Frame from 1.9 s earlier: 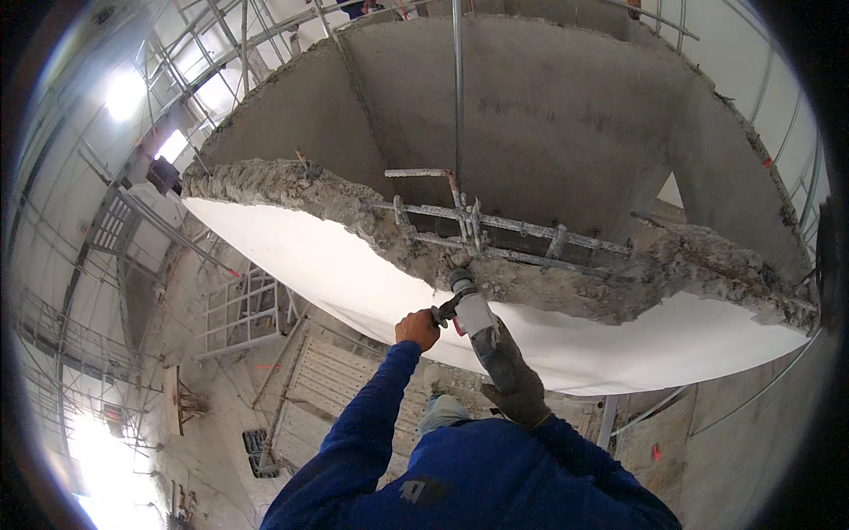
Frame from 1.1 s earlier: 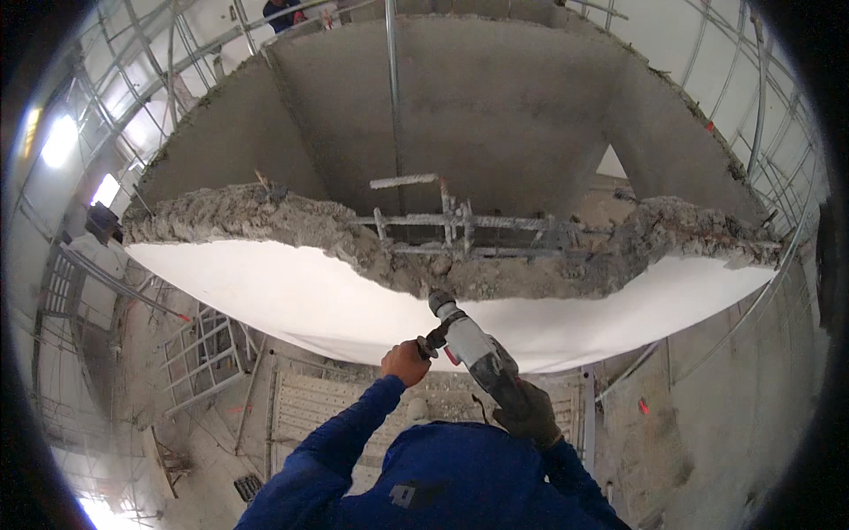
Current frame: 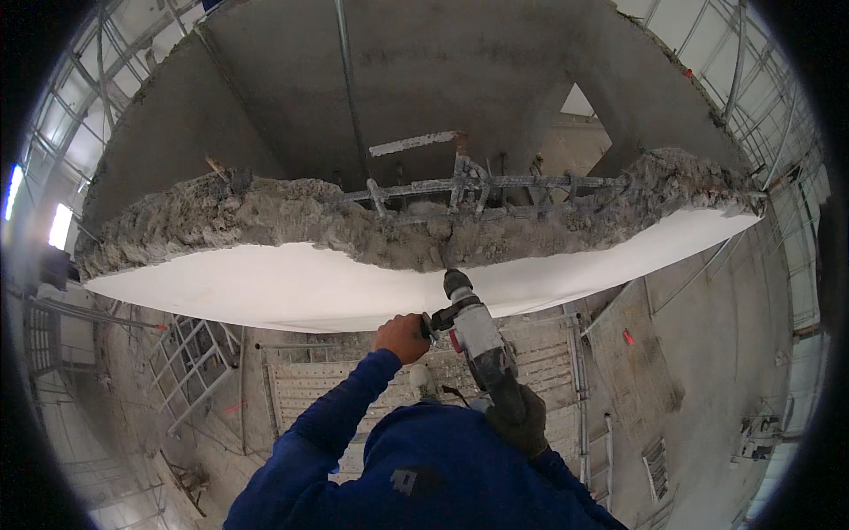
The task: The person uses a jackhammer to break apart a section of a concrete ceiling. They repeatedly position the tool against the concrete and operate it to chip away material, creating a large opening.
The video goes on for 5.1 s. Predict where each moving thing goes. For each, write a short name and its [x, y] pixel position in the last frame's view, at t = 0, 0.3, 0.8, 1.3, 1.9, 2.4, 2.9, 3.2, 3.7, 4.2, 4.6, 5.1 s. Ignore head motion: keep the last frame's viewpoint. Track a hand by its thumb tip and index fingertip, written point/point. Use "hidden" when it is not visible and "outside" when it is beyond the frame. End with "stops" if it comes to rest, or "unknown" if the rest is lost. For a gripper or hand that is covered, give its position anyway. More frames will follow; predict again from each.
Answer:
grey and black rotary hammer drill: [479, 334] [475, 331] [475, 330] [473, 329] [471, 332] [477, 336] [484, 330] [467, 337] [454, 347] [411, 437] [372, 387] [365, 389]
left hand: [425, 337]/[416, 331] [427, 323]/[415, 326] [424, 323]/[413, 322] [423, 322]/[417, 319] [420, 323]/[415, 319] [412, 330]/[411, 313] [372, 501]/[366, 497] [344, 436]/[339, 431] [410, 336]/[398, 324] [365, 407]/[360, 386] [332, 362]/[323, 356] [327, 356]/[323, 343]
right hand: [487, 409]/[502, 392] [484, 402]/[501, 379] [481, 398]/[495, 377] [474, 395]/[486, 376] [472, 397]/[484, 378] [476, 406]/[487, 384] [496, 395]/[502, 378] [465, 402]/[475, 385] [443, 416]/[463, 397] [378, 503]/[408, 491] [347, 456]/[371, 446] [337, 447]/[363, 442]

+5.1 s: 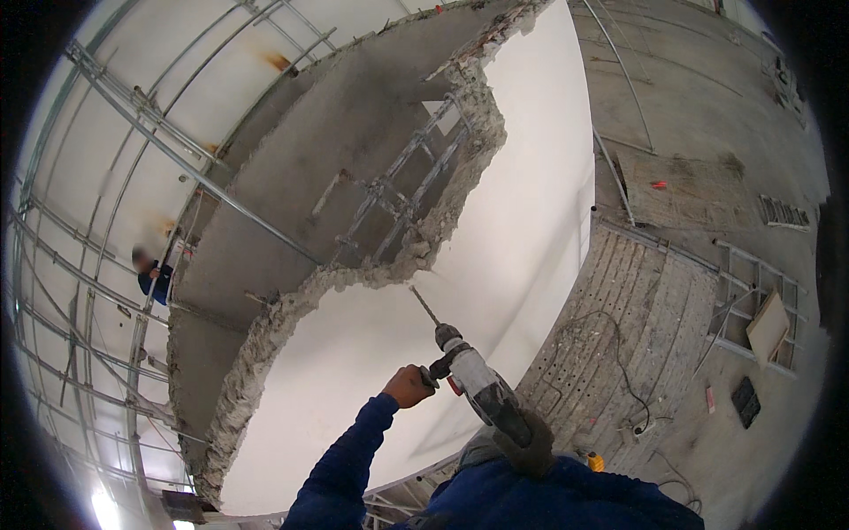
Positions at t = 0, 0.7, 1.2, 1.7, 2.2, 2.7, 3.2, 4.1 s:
grey and black rotary hammer drill: [476, 379] [470, 333] [487, 331] [492, 383] [433, 392] [438, 387] [440, 399] [417, 383]
left hand: [434, 389]/[426, 386] [431, 346]/[417, 340] [453, 347]/[441, 347] [449, 400]/[438, 406] [407, 405]/[398, 408] [407, 401]/[398, 404] [392, 408]/[384, 408] [378, 383]/[368, 381]
right hand: [496, 437]/[513, 415] [490, 381]/[500, 363] [506, 382]/[517, 361] [547, 458]/[557, 410] [482, 486]/[494, 426] [480, 476]/[491, 424] [478, 480]/[495, 444] [435, 462]/[457, 432]

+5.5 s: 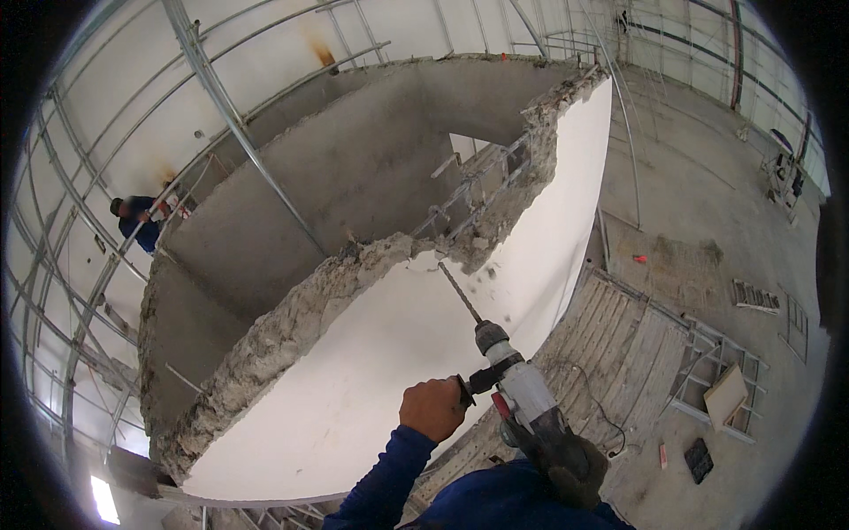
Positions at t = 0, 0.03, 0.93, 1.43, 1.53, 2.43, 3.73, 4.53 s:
grey and black rotary hammer drill: [525, 394] [525, 395] [482, 401] [476, 388] [476, 384] [462, 343] [494, 373] [514, 323]
left hand: [467, 402]/[451, 397] [467, 404]/[451, 399] [424, 408]/[406, 402] [417, 395]/[400, 388] [417, 394]/[401, 386] [411, 353]/[399, 352] [451, 391]/[437, 394] [463, 385]/[445, 372]
right hand: [549, 474]/[563, 448] [548, 474]/[565, 452] [512, 473]/[523, 454] [506, 462]/[515, 444] [506, 461]/[513, 440] [490, 418]/[505, 385] [550, 457]/[553, 433] [593, 365]/[587, 341]

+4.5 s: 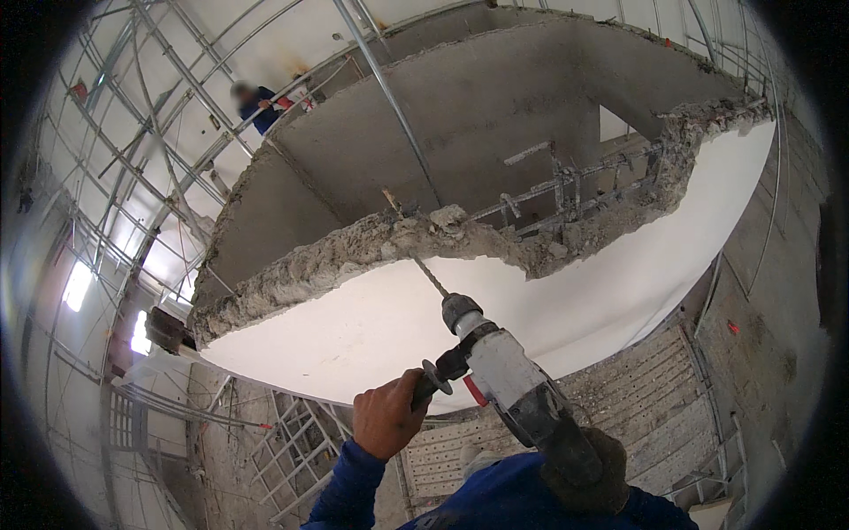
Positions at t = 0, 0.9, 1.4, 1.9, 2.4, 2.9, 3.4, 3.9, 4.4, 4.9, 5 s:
grey and black rotary hammer drill: [508, 375] [515, 347] [511, 339] [501, 340] [467, 304] [482, 302] [564, 363] [557, 274] [573, 270] [497, 259] [497, 273]
left hand: [427, 400]/[418, 378] [444, 382]/[426, 353] [443, 373]/[426, 344] [427, 370]/[412, 339] [410, 334]/[397, 312] [425, 334]/[411, 312] [478, 390]/[465, 360] [494, 359]/[473, 323] [481, 345]/[466, 307] [445, 313]/[428, 288] [444, 316]/[428, 292]
right hand: [540, 474]/[559, 445] [561, 443]/[576, 412] unknown

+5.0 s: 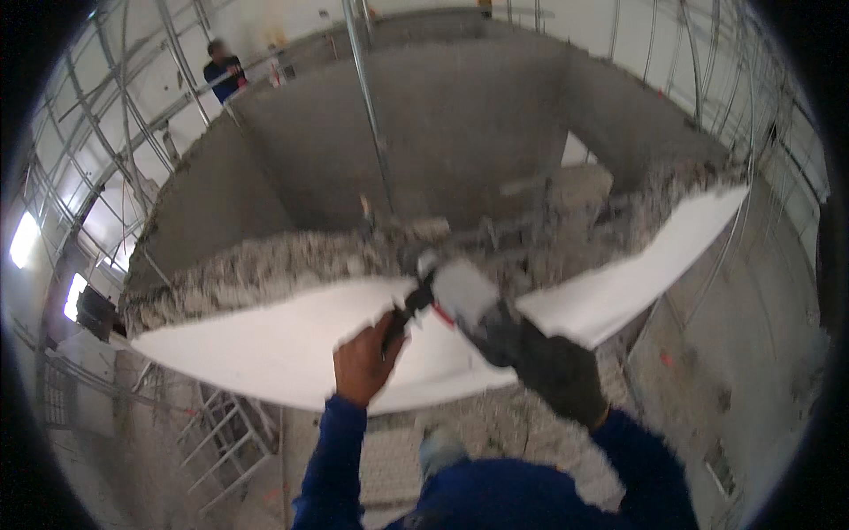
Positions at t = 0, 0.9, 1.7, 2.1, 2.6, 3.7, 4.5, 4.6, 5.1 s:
grey and black rotary hammer drill: [472, 302] [549, 393] [542, 380] [538, 374] [509, 377] [554, 342] [592, 324] [586, 326] [577, 320]
left hand: [408, 339]/[393, 311] [470, 416]/[455, 389] [447, 415]/[435, 384] [446, 403]/[431, 374] [435, 395]/[422, 369] [518, 383]/[503, 351] [546, 390]/[526, 358] [537, 387]/[514, 359] [543, 368]/[515, 352]
right hand: [526, 368]/[526, 345] [575, 465]/[586, 447] [575, 471]/[590, 449] [574, 462]/[588, 439] [534, 465]/[551, 440] [586, 370]/[582, 363] [640, 374]/[636, 353] [639, 373]/[636, 350] [634, 365]/[623, 345]

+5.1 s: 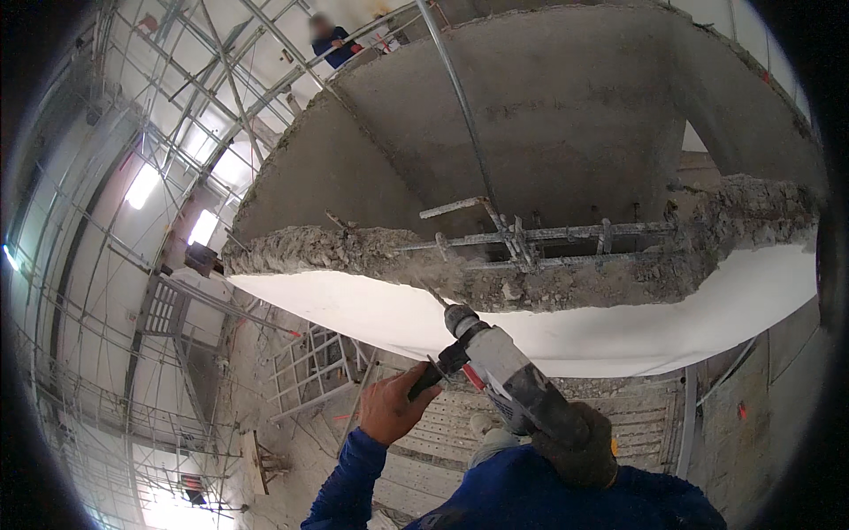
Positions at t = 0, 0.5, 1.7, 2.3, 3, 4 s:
grey and black rotary hammer drill: [501, 363] [496, 359] [471, 373] [459, 371] [447, 325] [550, 357]
left hand: [438, 391]/[425, 365] [439, 382]/[425, 359] [414, 379]/[406, 357] [403, 373]/[396, 351] [401, 327]/[391, 317] [484, 384]/[462, 373]
right hand: [533, 444]/[552, 415] [528, 440]/[545, 418] [478, 454]/[504, 427] [450, 446]/[473, 429] [450, 398]/[469, 385] [589, 423]/[599, 396]

